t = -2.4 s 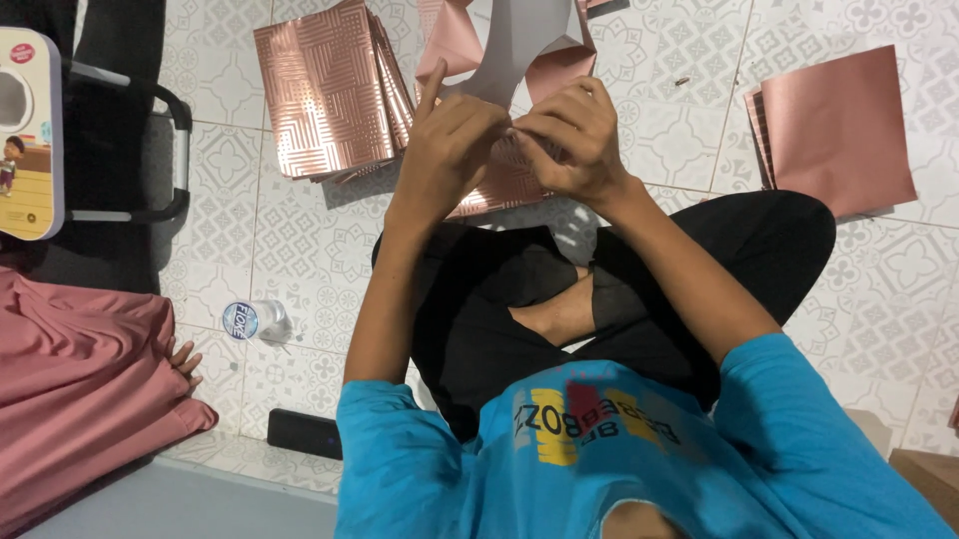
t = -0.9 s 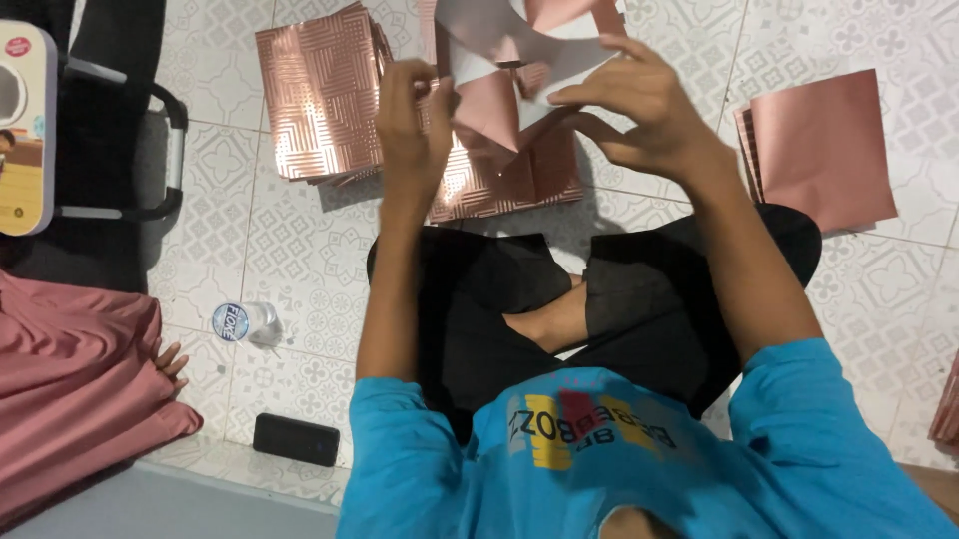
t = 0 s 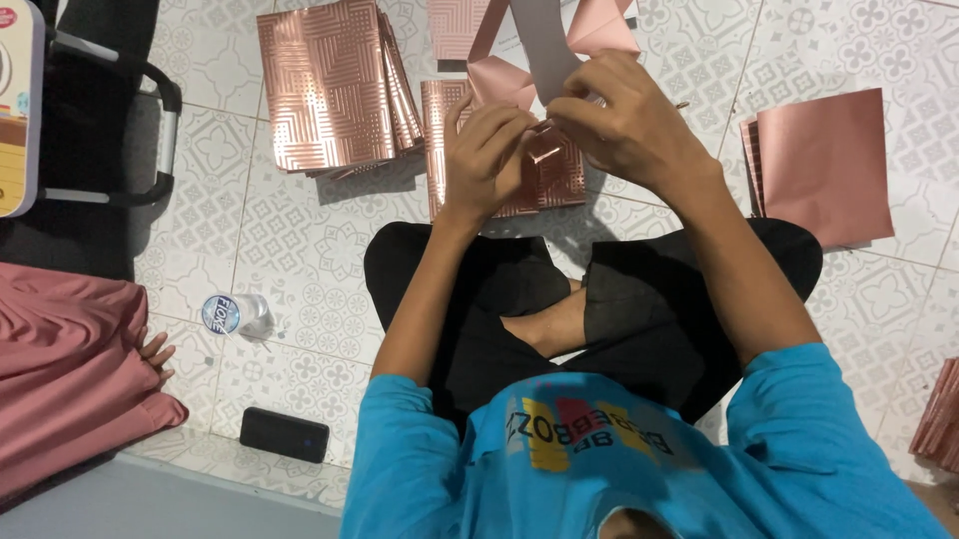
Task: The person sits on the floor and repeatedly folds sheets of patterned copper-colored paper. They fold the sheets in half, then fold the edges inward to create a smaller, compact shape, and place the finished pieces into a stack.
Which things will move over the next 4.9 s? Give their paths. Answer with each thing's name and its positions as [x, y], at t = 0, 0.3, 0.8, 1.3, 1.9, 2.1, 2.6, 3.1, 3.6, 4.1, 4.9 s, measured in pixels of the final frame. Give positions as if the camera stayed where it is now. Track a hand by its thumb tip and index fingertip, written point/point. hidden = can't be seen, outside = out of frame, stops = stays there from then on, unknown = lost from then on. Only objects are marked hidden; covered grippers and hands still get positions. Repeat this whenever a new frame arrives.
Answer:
patterned copper paper bag: [542, 75] [539, 76] [536, 72] [544, 76] [552, 76] [545, 74] [515, 102] [509, 138] [497, 131] [496, 141] [494, 138]
left hand: [530, 132]/[535, 124] [530, 128]/[532, 126] [539, 127]/[544, 117] [523, 133]/[514, 130] [519, 138]/[525, 128] [535, 143]/[521, 137] [545, 147]/[510, 76] [545, 135]/[552, 104] [534, 163]/[527, 87] [540, 166]/[543, 88] [538, 162]/[543, 112]
right hand: [551, 111]/[558, 111] [548, 119]/[550, 111] [550, 114]/[555, 111] [561, 114]/[557, 116] [557, 119]/[545, 129] [563, 100]/[567, 113] [633, 96]/[627, 92] [586, 73]/[593, 102] [583, 130]/[559, 70] [559, 119]/[559, 114] [561, 114]/[561, 115]

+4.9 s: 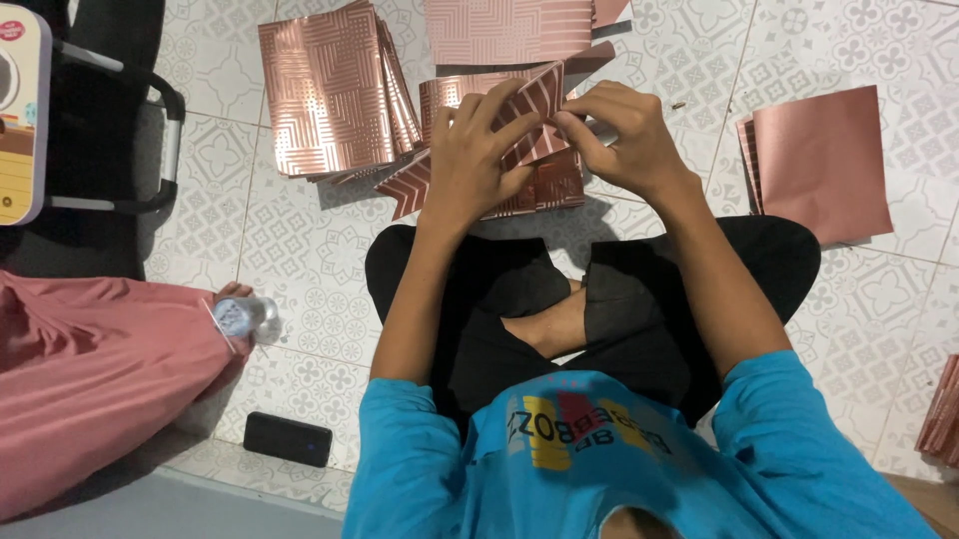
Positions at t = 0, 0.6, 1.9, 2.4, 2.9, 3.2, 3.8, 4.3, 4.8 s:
patterned copper paper bag: [491, 141] [484, 145] [511, 79] [478, 148] [497, 145] [500, 146] [487, 141] [489, 150] [491, 151]
left hand: [536, 164]/[539, 115] [522, 140]/[529, 113] [556, 222]/[558, 124] [523, 177]/[535, 115] [547, 170]/[548, 103] [548, 172]/[552, 108] [534, 160]/[531, 92] [538, 169]/[545, 87] [542, 166]/[541, 97]
right hand: [557, 116]/[557, 116] [543, 135]/[546, 112] [611, 65]/[603, 65] [589, 130]/[571, 137] [566, 109]/[559, 76] [605, 71]/[574, 71] [599, 139]/[574, 64] [552, 130]/[553, 122] [555, 123]/[553, 124]

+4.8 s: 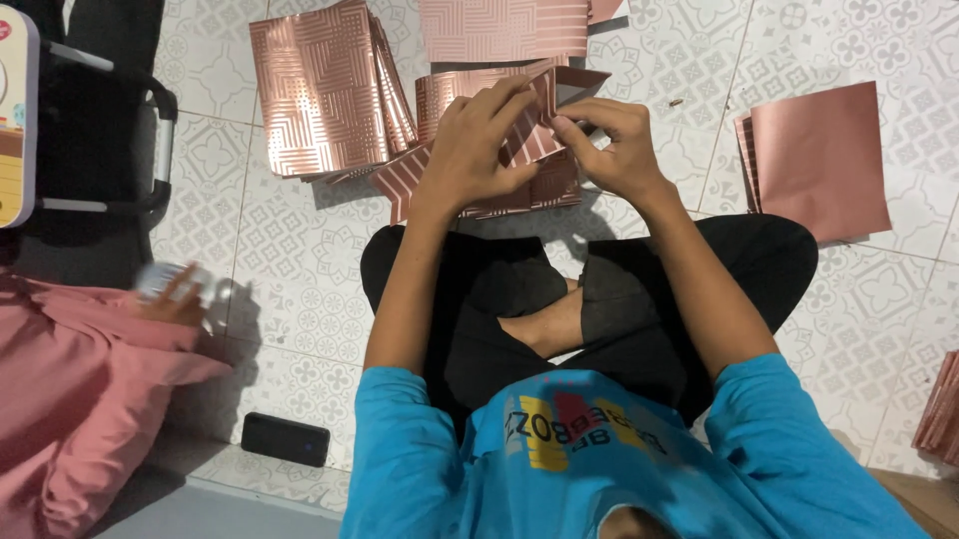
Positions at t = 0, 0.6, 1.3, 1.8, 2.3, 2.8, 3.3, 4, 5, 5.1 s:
patterned copper paper bag: [485, 150] [486, 149] [476, 143] [477, 113] [491, 85] [492, 107] [509, 107] [512, 111] [524, 111] [523, 111]
left hand: [537, 165]/[536, 94] [533, 162]/[533, 110] [524, 132]/[538, 97] [545, 86]/[543, 48] [453, 137]/[436, 118] [457, 164]/[437, 154] [475, 158]/[467, 165] [483, 173]/[486, 144] [499, 195]/[505, 168] [495, 195]/[508, 168]
right hand: [550, 121]/[547, 122] [551, 123]/[547, 124] [542, 128]/[538, 115] [580, 80]/[569, 72] [541, 134]/[557, 113] [545, 151]/[549, 149] [561, 141]/[575, 135] [522, 179]/[512, 140] [553, 168]/[547, 155] [561, 179]/[549, 161]

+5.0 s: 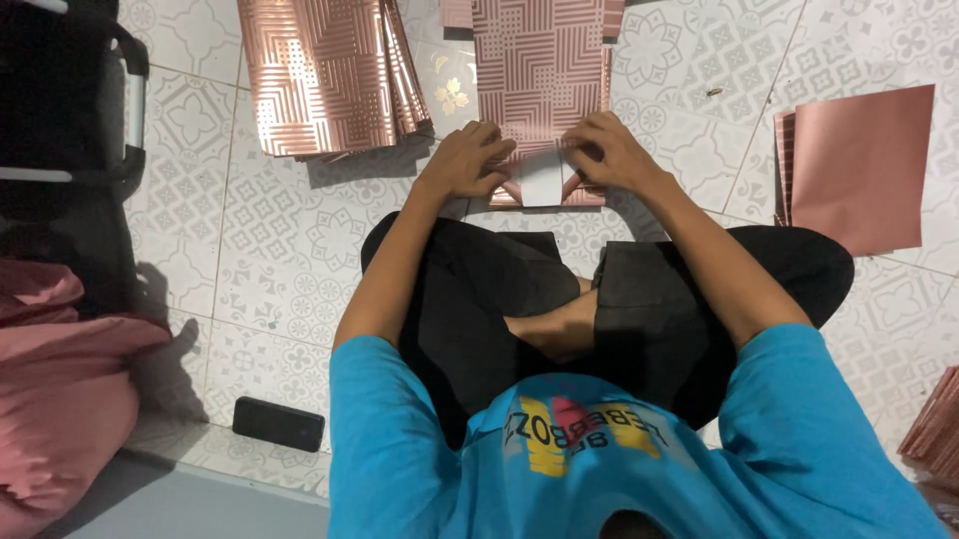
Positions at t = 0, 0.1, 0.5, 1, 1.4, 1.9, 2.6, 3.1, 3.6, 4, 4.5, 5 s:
left hand: [505, 180]/[513, 149] [500, 179]/[516, 149] [495, 157]/[506, 144] [482, 102]/[482, 101] [508, 112]/[521, 76] [497, 136]/[509, 134] [548, 129]/[515, 111] [493, 112]/[499, 94] [512, 143]/[508, 122] [514, 146]/[518, 129] [509, 147]/[515, 132] [521, 176]/[521, 140]
right hand: [567, 155]/[561, 140] [574, 166]/[562, 146] [591, 159]/[571, 140] [581, 113]/[581, 90] [564, 121]/[555, 90] [536, 131]/[562, 73] [570, 116]/[565, 79] [573, 103]/[568, 95] [585, 131]/[570, 123] [529, 145]/[521, 127] [526, 157]/[538, 117] [560, 163]/[576, 122]

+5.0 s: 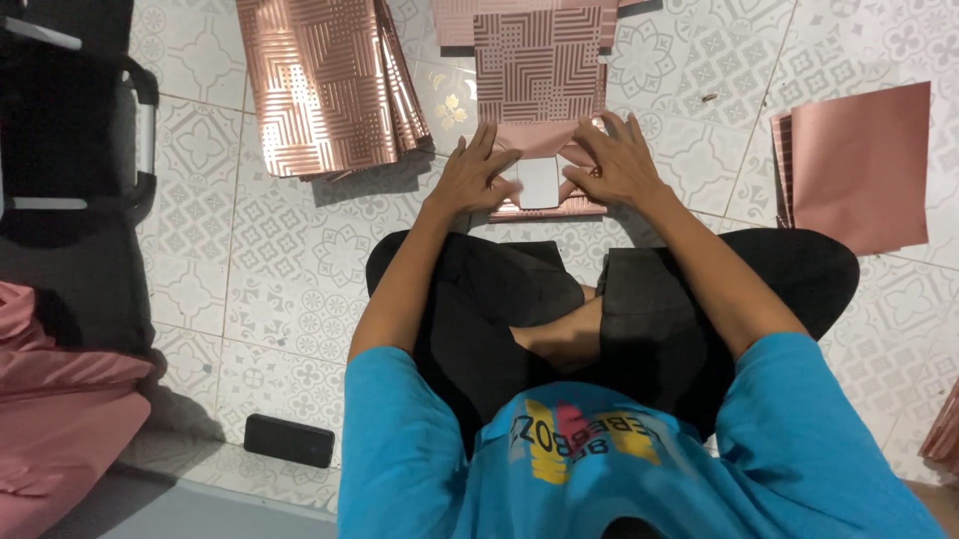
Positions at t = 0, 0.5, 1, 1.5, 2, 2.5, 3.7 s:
patterned copper paper bag: [538, 102] [537, 102] [536, 90] [535, 92] [536, 92] [535, 92] [530, 69]
left hand: [521, 188]/[520, 153] [516, 190]/[511, 171] [517, 156]/[500, 126] [512, 158]/[520, 150] [503, 176]/[525, 152] [495, 169]/[523, 152] [525, 149]/[530, 128]
right hand: [559, 174]/[574, 133] [563, 206]/[572, 166] [573, 145]/[575, 147] [539, 169]/[530, 130] [488, 174]/[529, 113] [564, 163]/[560, 128] [593, 122]/[590, 107]

